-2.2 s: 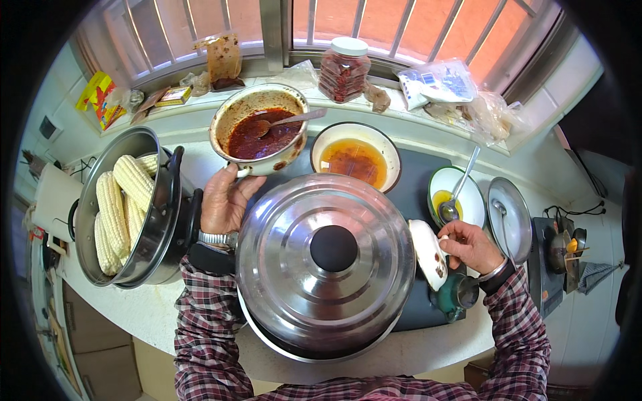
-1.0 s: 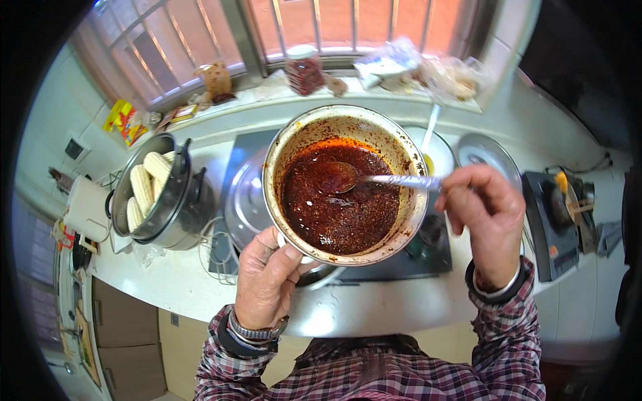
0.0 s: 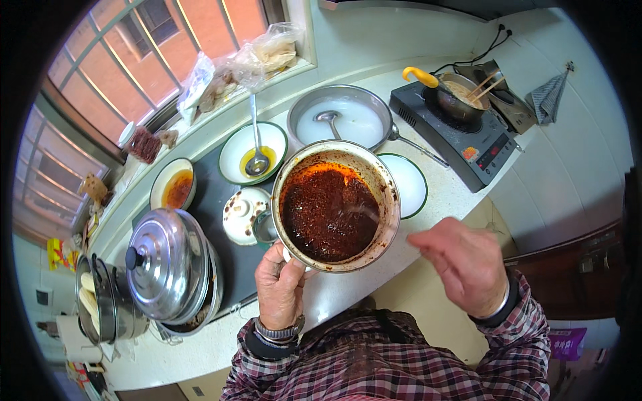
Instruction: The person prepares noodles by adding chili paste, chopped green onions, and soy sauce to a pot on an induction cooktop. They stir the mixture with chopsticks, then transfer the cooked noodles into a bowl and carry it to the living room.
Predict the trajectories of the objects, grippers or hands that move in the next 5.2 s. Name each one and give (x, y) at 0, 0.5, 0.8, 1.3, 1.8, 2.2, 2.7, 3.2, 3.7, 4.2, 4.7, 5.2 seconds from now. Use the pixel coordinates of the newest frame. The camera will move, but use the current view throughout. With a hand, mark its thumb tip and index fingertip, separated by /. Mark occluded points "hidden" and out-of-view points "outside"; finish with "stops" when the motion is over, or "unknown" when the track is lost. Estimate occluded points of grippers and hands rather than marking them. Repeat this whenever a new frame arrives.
enamel pot of chili paste: (336, 207) (353, 207) (365, 208) (380, 189) (418, 186) (420, 173) (424, 159) (449, 154) (454, 137) (462, 116) (462, 122) (461, 122)
small metal spoon with patterned handle: (366, 214) (406, 215) (373, 193) (438, 181) (437, 170) (450, 171) (455, 142) (463, 157) (474, 132) (477, 90) (474, 93) (480, 98)
left hand: (300, 257)/(302, 252) (316, 248)/(314, 245) (325, 246)/(324, 243) (344, 234)/(341, 226) (383, 222)/(386, 214) (389, 209)/(392, 193) (401, 192)/(399, 181) (425, 181)/(426, 168) (432, 157)/(432, 150) (443, 130)/(442, 130) (444, 137)/(447, 136) (442, 138)/(446, 137)
right hand: (428, 248)/(421, 236) (426, 195)/(417, 204) (410, 196)/(403, 190) (453, 161)/(447, 172) (471, 168)/(459, 165) (493, 170)/(486, 167) (493, 145)/(488, 141) (491, 143)/(483, 149) (512, 127)/(505, 129) (514, 97)/(507, 96) (502, 95)/(495, 95) (510, 102)/(502, 101)

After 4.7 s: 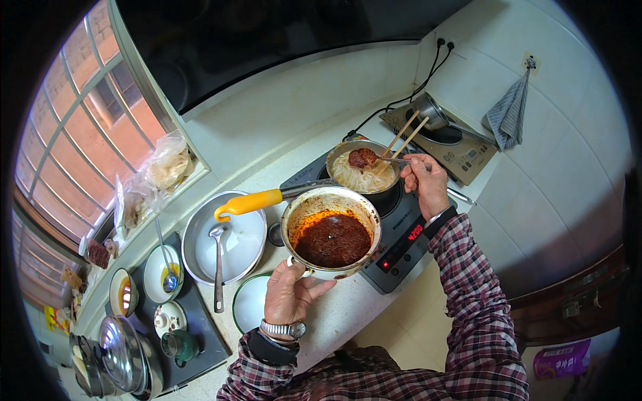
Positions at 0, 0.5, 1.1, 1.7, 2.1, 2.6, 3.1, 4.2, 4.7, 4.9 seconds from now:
enamel pot of chili paste: (331, 233) (329, 233) (203, 334) outside outside outside outside (93, 316) (108, 309) (117, 308)
white floral enamel lid: (170, 319) (170, 319) (170, 319) (170, 319) (168, 330) (159, 309) (91, 393) (73, 320) (88, 309) (99, 305)
small metal spoon with patterned handle: (383, 158) (388, 166) (231, 323) (163, 400) outside outside outside hidden hidden hidden
left hand: (300, 263)/(306, 260) (298, 265)/(304, 261) (187, 384)/(190, 363) outside outside outside outside (87, 335)/(90, 329) (102, 324)/(105, 318) (112, 322)/(116, 319)
right hand: (415, 157)/(406, 158) (426, 165)/(415, 166) (325, 286)/(312, 280) (198, 361)/(183, 353) (171, 326)/(162, 315) (162, 302)/(156, 293) (81, 374)/(75, 373) (101, 315)/(93, 310) (182, 352)/(188, 342) (208, 365)/(211, 356)

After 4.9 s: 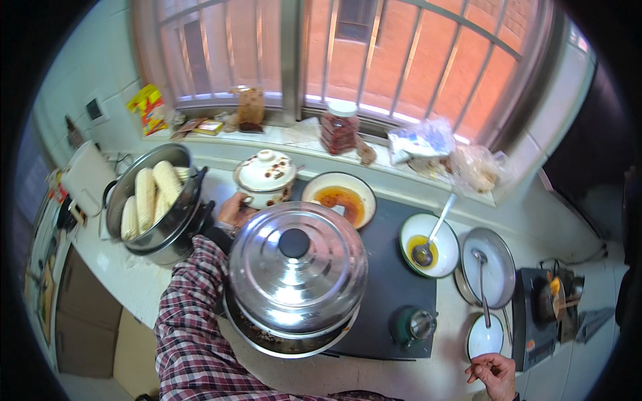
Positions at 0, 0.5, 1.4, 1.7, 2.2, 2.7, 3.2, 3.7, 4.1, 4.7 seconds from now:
enamel pot of chili paste: (266, 188) (246, 180) hidden hidden hidden hidden hidden hidden hidden hidden
pair of wooden chopsticks: (567, 304) (567, 304) (566, 297) (574, 297) (580, 302) (576, 303) (570, 302) (574, 301) (572, 302) (583, 301)
left hand: (244, 194)/(250, 196) (217, 206)/(219, 201) (377, 396)/(374, 376) (497, 382)/(493, 374) (521, 365)/(514, 362) (540, 350)/(536, 345) (528, 357)/(525, 353) (527, 358)/(522, 354) (526, 358)/(522, 354) (523, 364)/(520, 360)
right hand: (477, 368)/(474, 361) (508, 374)/(505, 369) (573, 292)/(567, 295) (577, 289)/(572, 291) (586, 294)/(580, 299) (579, 292)/(573, 296) (577, 295)/(571, 298) (583, 297)/(577, 297) (580, 296)/(574, 299) (588, 293)/(582, 297)

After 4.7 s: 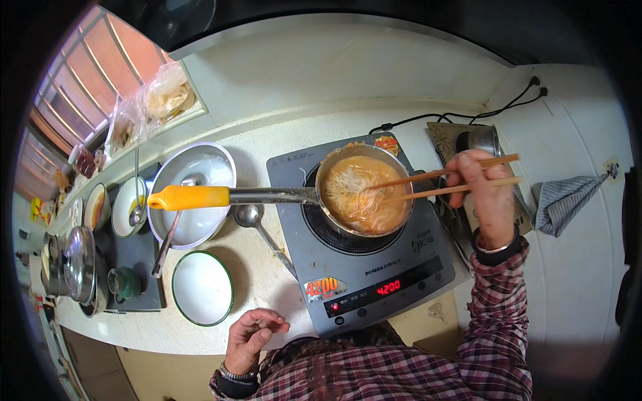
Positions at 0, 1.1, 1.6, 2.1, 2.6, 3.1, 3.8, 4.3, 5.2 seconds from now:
pair of wooden chopsticks: (441, 180) (429, 180) (429, 182) (408, 182) (454, 167) (420, 195) (439, 176) (426, 182) (422, 186)
left hand: (268, 332)/(274, 321) (260, 370)/(264, 362) (255, 367)/(258, 357) (255, 359)/(259, 348) (252, 354)/(256, 345) (254, 349)/(257, 341) (223, 232)/(221, 198) (228, 182)/(235, 179) (280, 395)/(280, 382)
right hand: (462, 157)/(449, 169) (473, 162)/(455, 167) (453, 163)/(438, 172) (434, 158)/(418, 171) (464, 144)/(451, 157) (438, 167)/(425, 180) (457, 150)/(443, 162) (433, 164)/(425, 174) (411, 305)/(394, 294)

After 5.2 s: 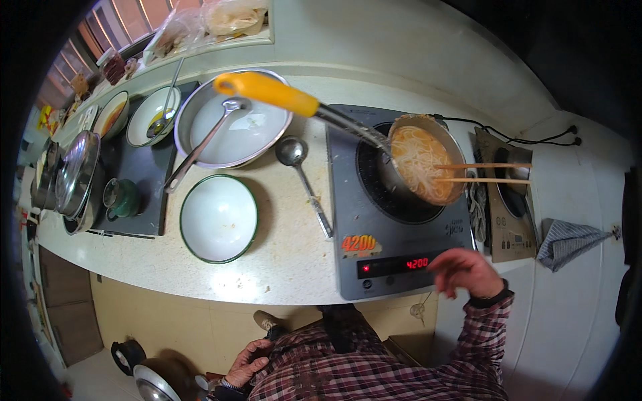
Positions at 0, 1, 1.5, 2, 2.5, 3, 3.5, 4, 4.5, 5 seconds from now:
bunch of chopped green herbs: hidden hidden hidden hidden hidden hidden hidden (49, 324) hidden (74, 378)
left hand: (265, 359)/(267, 344) (188, 371)/(196, 370) (149, 364)/(156, 365) (123, 357)/(125, 358) (99, 347)/(101, 346) (96, 345)/(97, 344) (95, 343)/(96, 342) (97, 339)/(98, 338) (108, 330)/(108, 328) (110, 268)/(110, 267)
right hand: (444, 281)/(430, 267) (142, 321)/(147, 315) (92, 301)/(96, 296) (64, 309)/(63, 305) (48, 319)/(42, 311) (50, 330)/(46, 325) (46, 323)/(45, 321) (45, 319)/(46, 317) unknown

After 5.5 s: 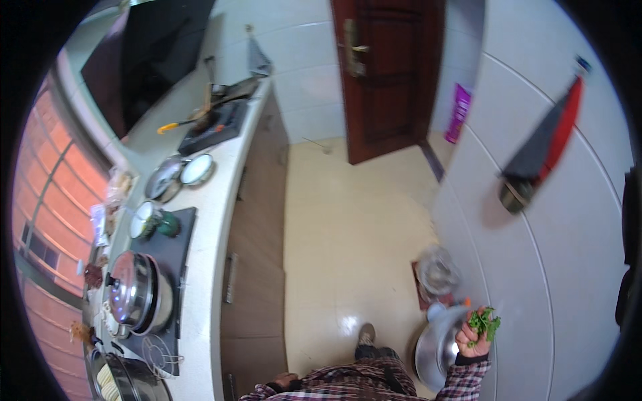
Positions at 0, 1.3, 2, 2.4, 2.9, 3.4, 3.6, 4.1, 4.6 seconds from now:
pair of wooden chopsticks: hidden (208, 85) (208, 85) (211, 97) (208, 92) (207, 95) (207, 99) (207, 90) (215, 99)
bunch of chopped green herbs: (483, 323) (204, 105) (203, 114) stops
empty white bowl with green rim: (198, 170) (198, 170) (198, 170) (208, 168) (207, 140) (196, 137) stops
left hand: (293, 372)/(294, 372) (215, 204)/(216, 205) (208, 197)/(206, 205) (214, 181)/(205, 194) (203, 153)/(197, 156) (197, 127)/(191, 139) (185, 124)/(181, 135) (180, 128)/(181, 130) (180, 127)/(181, 129)
right hand: (489, 311)/(480, 308) (198, 101)/(201, 103) (206, 89)/(208, 91) (207, 94)/(210, 98) (203, 88)/(205, 94) (207, 85)/(209, 90) (203, 96)/(205, 101) (203, 89)/(206, 93) (212, 97)/(213, 101)

